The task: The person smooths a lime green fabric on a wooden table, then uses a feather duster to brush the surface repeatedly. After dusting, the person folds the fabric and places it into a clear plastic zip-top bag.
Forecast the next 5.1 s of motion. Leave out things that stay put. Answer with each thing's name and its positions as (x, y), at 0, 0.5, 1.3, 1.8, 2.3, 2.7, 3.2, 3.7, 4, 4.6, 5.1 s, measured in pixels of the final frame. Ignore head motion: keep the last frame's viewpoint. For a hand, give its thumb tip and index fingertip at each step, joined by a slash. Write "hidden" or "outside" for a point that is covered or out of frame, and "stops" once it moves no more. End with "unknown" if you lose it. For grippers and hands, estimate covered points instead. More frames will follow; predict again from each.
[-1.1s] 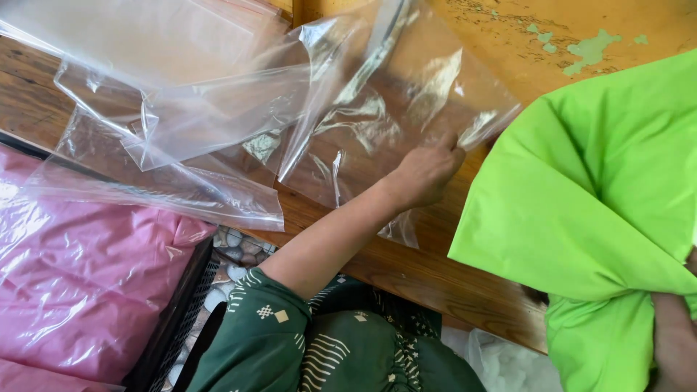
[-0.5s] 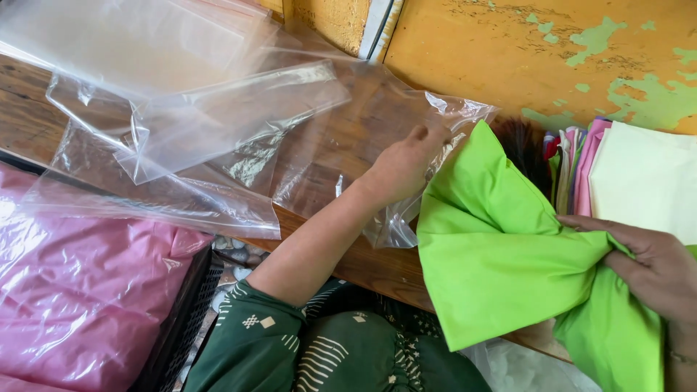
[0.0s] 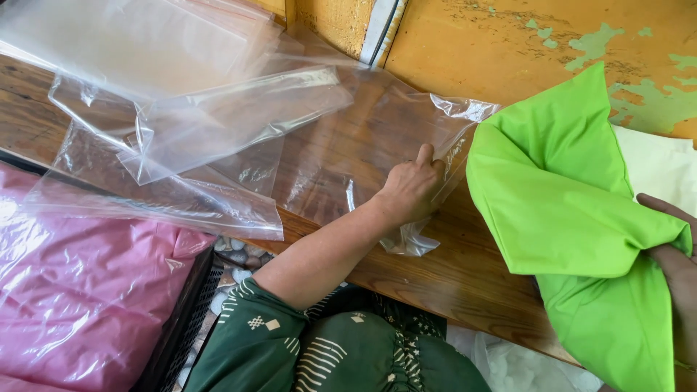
lime green fabric cushion: (583, 234) (590, 243) (561, 246) (532, 290) (549, 254) (535, 248) (516, 244) (548, 244) (550, 269) (501, 233) (490, 235)
clear plastic zip-top bag: (376, 147) (375, 150) (374, 157) (399, 134) (396, 147) (401, 148) (419, 139) (446, 170) (469, 157) (436, 146) (441, 143)
left hand: (437, 201)/(430, 178) (421, 188)/(424, 173) (441, 222)/(458, 175) (446, 178)/(489, 137) (452, 218)/(506, 184) (439, 230)/(453, 225) (507, 247)/(526, 225) (572, 310)/(600, 294) (569, 250)/(587, 184) (527, 217)/(537, 175) (509, 208)/(513, 174)
right hand: (639, 239)/(644, 199) (643, 257)/(647, 216) (620, 248)/(611, 203) (591, 301)/(524, 263) (600, 253)/(568, 212) (578, 252)/(564, 206) (534, 255)/(530, 226) (618, 276)/(630, 248) (585, 289)/(604, 277) (504, 259)/(580, 210) (516, 353)/(552, 305)

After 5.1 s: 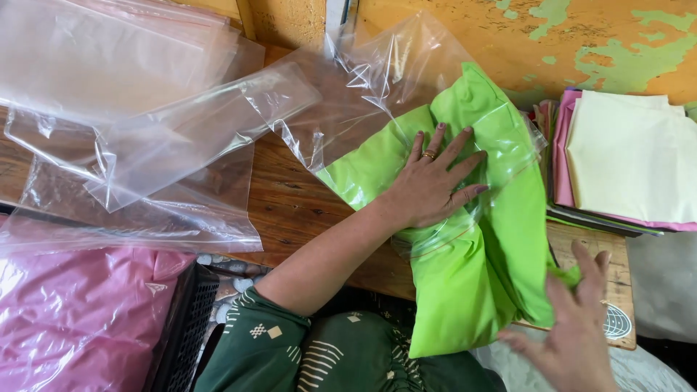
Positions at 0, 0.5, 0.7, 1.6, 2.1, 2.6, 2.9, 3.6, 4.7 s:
lime green fabric cushion: (468, 218) (474, 210) (507, 244) (454, 200) (410, 160) (470, 204) (411, 181) (412, 155) (381, 142)
clear plastic zip-top bag: (408, 131) (413, 149) (428, 189) (387, 162) (381, 150) (419, 192) (400, 182) (429, 177) (416, 173)
left hand: (482, 189)/(484, 153) (515, 206)/(528, 151) (553, 256)/(568, 192) (506, 187)/(509, 137) (518, 198)/(511, 149) (544, 240)/(560, 171) (534, 238)/(547, 186) (503, 204)/(511, 148) (499, 189)/(489, 134)
right hand: (503, 334)/(538, 280) (550, 294)/(550, 275) (602, 331)/(612, 305) (507, 298)/(576, 236) (492, 197)/(509, 187) (563, 279)/(592, 239) (502, 242)/(512, 224) (463, 270)/(483, 228) (444, 234)/(445, 206)

